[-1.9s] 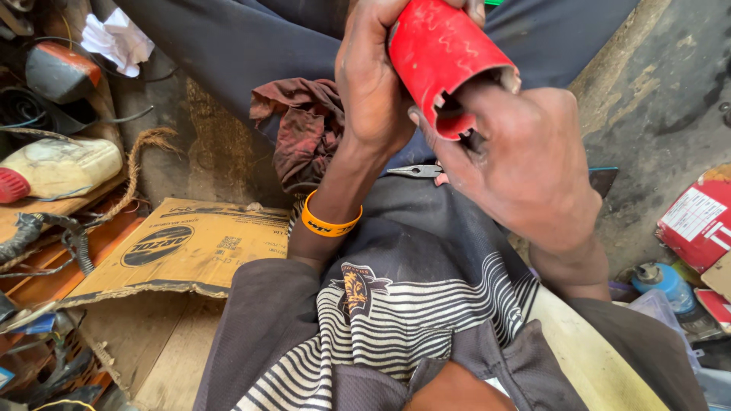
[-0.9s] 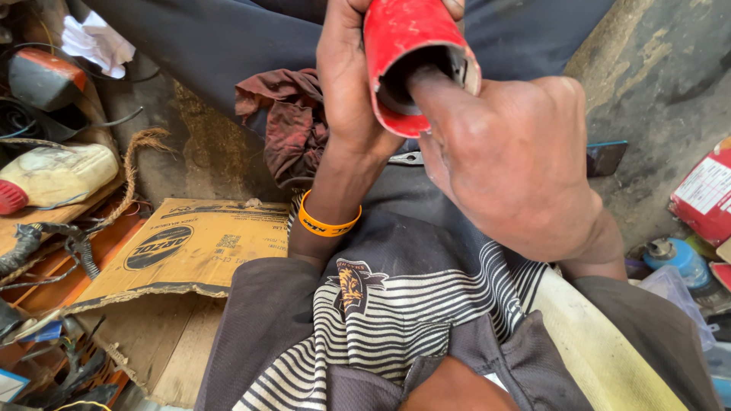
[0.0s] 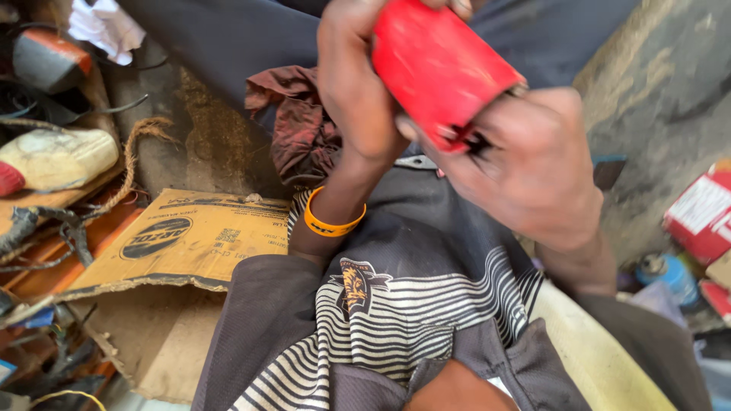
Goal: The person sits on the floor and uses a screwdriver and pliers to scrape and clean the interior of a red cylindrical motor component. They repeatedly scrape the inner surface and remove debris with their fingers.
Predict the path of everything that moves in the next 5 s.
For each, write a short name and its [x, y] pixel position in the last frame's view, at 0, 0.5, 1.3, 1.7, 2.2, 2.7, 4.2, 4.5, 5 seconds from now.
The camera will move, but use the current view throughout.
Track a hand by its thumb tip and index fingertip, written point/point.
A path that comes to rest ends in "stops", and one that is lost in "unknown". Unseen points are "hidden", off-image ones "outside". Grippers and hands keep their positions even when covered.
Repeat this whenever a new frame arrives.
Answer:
red cylindrical motor housing: [443, 71] [486, 113] [493, 83] [477, 53] [503, 89] [510, 113] [494, 57] [453, 85] [453, 70]
left hand: [385, 23]/outside [351, 145]/[444, 55] [417, 48]/[455, 22] [500, 128]/outside [527, 145]/[540, 42] [527, 174]/[545, 64] [459, 113]/outside [387, 109]/[472, 27] [383, 102]/[468, 13]
right hand: [409, 141]/[435, 118] [532, 158]/[494, 98] [554, 89]/[482, 108] [562, 22]/[470, 54] [526, 84]/[479, 65] [527, 86]/[482, 76] [465, 130]/[488, 116] [496, 217]/[504, 165] [528, 182]/[548, 135]

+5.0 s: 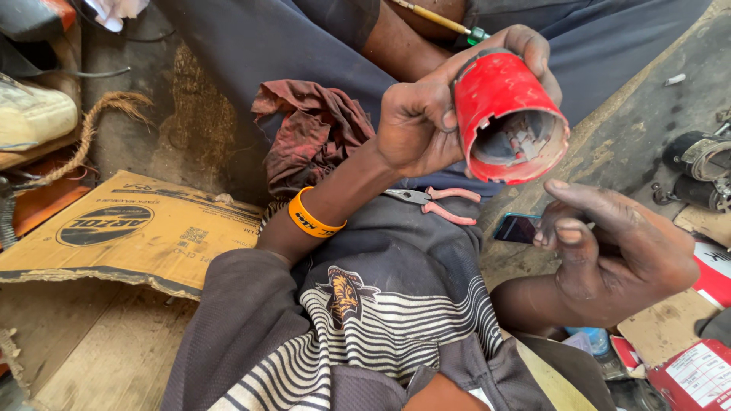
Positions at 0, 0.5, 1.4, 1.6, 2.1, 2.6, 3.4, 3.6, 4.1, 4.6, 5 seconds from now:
red cylindrical motor housing: [508, 116] [509, 121] [522, 139] [518, 137] [506, 132] [540, 125] [525, 123] [532, 135] [529, 140] [525, 157] [542, 139]
left hand: [443, 129]/[526, 77] [454, 129]/[525, 75] [472, 153]/[533, 100] [475, 150]/[527, 97] [497, 110]/[511, 91] [526, 118]/[516, 88] [532, 89]/[542, 81] [544, 124]/[546, 88] [545, 144]/[553, 93] [512, 196]/[560, 111] [523, 197]/[575, 92]
right hand: [566, 216]/[568, 184] [536, 236]/[575, 198] [489, 229]/[475, 210] [464, 208]/[460, 195] [465, 217]/[518, 177] [543, 141]/[580, 110] [564, 111]/[531, 93] [570, 117]/[537, 105] [575, 124]/[550, 99] [594, 143]/[582, 120] [600, 146]/[594, 118]

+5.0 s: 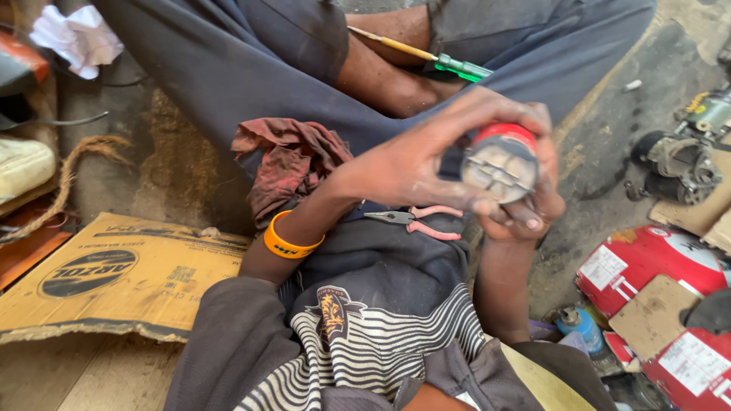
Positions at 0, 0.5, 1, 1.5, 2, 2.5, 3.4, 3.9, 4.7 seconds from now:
red cylindrical motor housing: [501, 161] [502, 135] [503, 136] [500, 136] [494, 131] [402, 74] [363, 52] [363, 32] [360, 24]
green-handled screwdriver with yellow shaft: [426, 55] [426, 55] [426, 55] [426, 55] [426, 55] [426, 55] [426, 55] [419, 55] [409, 55]
small copper-wound motor armature: [373, 194] [373, 194] [373, 194] [373, 194] [373, 194] [373, 194] [371, 182] [382, 6] hidden
left hand: [489, 215]/[523, 121] [489, 174]/[497, 103] [489, 172]/[504, 99] [488, 170]/[496, 101] [484, 176]/[499, 95] [389, 39]/[418, 45] [326, 12]/[376, 26] [321, 1]/[381, 5] outside
right hand: [553, 165]/[546, 139] [503, 160]/[551, 154] [497, 164]/[552, 155] [497, 161]/[545, 151] [502, 152]/[540, 139] [464, 175]/[476, 142] [394, 189]/[374, 163] [408, 30]/outside [437, 59]/[436, 33]

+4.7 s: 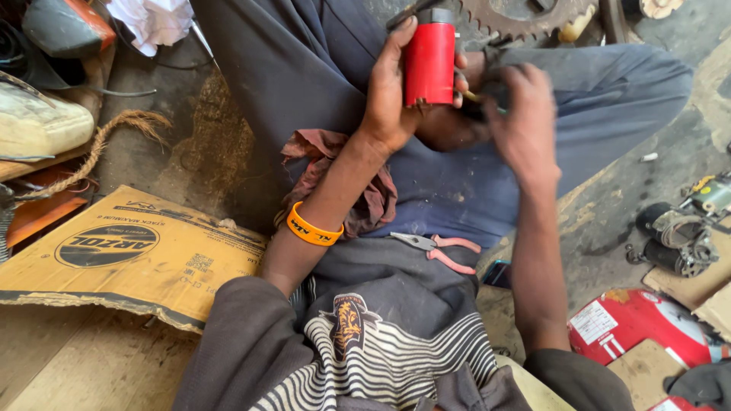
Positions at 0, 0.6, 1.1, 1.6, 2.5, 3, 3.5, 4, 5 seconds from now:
red cylindrical motor housing: [429, 59] [445, 79] [452, 82] [454, 91] [441, 111] [445, 115] [441, 110] [434, 121] [437, 117]
green-handled screwdriver with yellow shaft: [475, 98] [534, 88] [562, 167] [556, 165] [569, 169] [573, 181] [557, 199] [554, 192] [547, 191]
left hand: [403, 24]/[451, 41] [448, 73]/[458, 43] [474, 96]/[468, 49] [478, 99]/[468, 58] [448, 132]/[444, 80] [446, 138]/[452, 91] [444, 130]/[448, 93] [437, 141]/[441, 105] [443, 136]/[441, 119]
right hand: [486, 101]/[491, 78] [526, 111]/[536, 86] [562, 193]/[567, 160] [552, 187]/[554, 160] [556, 178]/[543, 162] [551, 188]/[538, 170] [515, 205]/[514, 178] [528, 201]/[519, 180] [518, 210]/[504, 185]

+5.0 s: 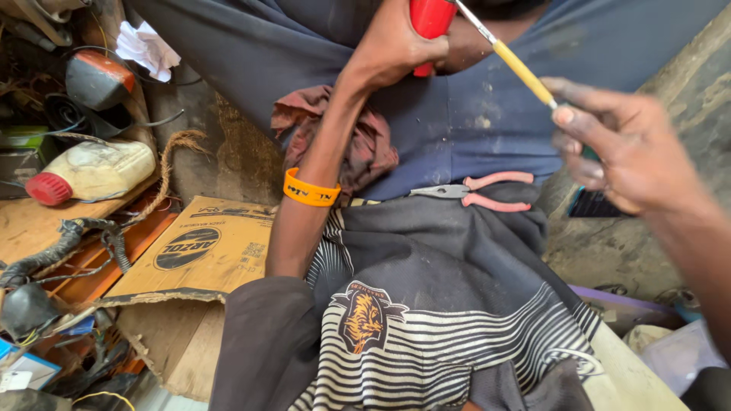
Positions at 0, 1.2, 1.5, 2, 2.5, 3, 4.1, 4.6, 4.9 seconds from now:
red cylindrical motor housing: [431, 21] [419, 64] [434, 63] [430, 73] [432, 62] [445, 44] [447, 50] [451, 41] [448, 37]
green-handled screwdriver with yellow shaft: [541, 91] [605, 162] [614, 168] [622, 181] [603, 178] [581, 165] [603, 159] [588, 143] [561, 135]
left hand: [445, 43]/[439, 21] [414, 94]/[480, 17] [442, 108]/[481, 20] [430, 110]/[487, 37] [436, 116]/[470, 15] [447, 85]/outside [439, 24]/[488, 12] [412, 2]/[453, 17] [412, 8]/[472, 3]
right hand: [558, 116]/[540, 84] [624, 209]/[634, 158] [634, 219]/[643, 168] [644, 232]/[651, 182] [620, 226]/[632, 174] [596, 206]/[615, 156] [623, 199]/[635, 152] [606, 182]/[618, 138] [582, 177]/[589, 137]

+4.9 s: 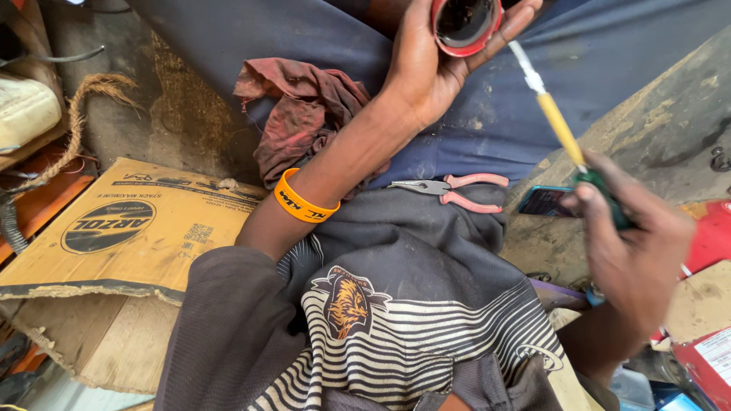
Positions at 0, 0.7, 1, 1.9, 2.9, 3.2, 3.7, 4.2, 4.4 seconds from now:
red cylindrical motor housing: [466, 21] [454, 25] [491, 41] [503, 56] [521, 41] [518, 33] [490, 5] outside outside
green-handled screwdriver with yellow shaft: [570, 146] [501, 140] [499, 138] [500, 141] [499, 136] [500, 138] [588, 129] [575, 140] [562, 120]
left hand: outside outside/[497, 14] outside/[525, 24] [461, 1]/[520, 46] [465, 0]/[524, 33] outside/[526, 37] [534, 16]/outside outside outside
right hand: [585, 189]/[597, 151] [505, 183]/[518, 141] [503, 186]/[516, 139] [502, 183]/[514, 137] [496, 176]/[510, 132] [500, 178]/[514, 133] [592, 170]/[602, 145] [583, 193]/[605, 150] [573, 172]/[589, 124]

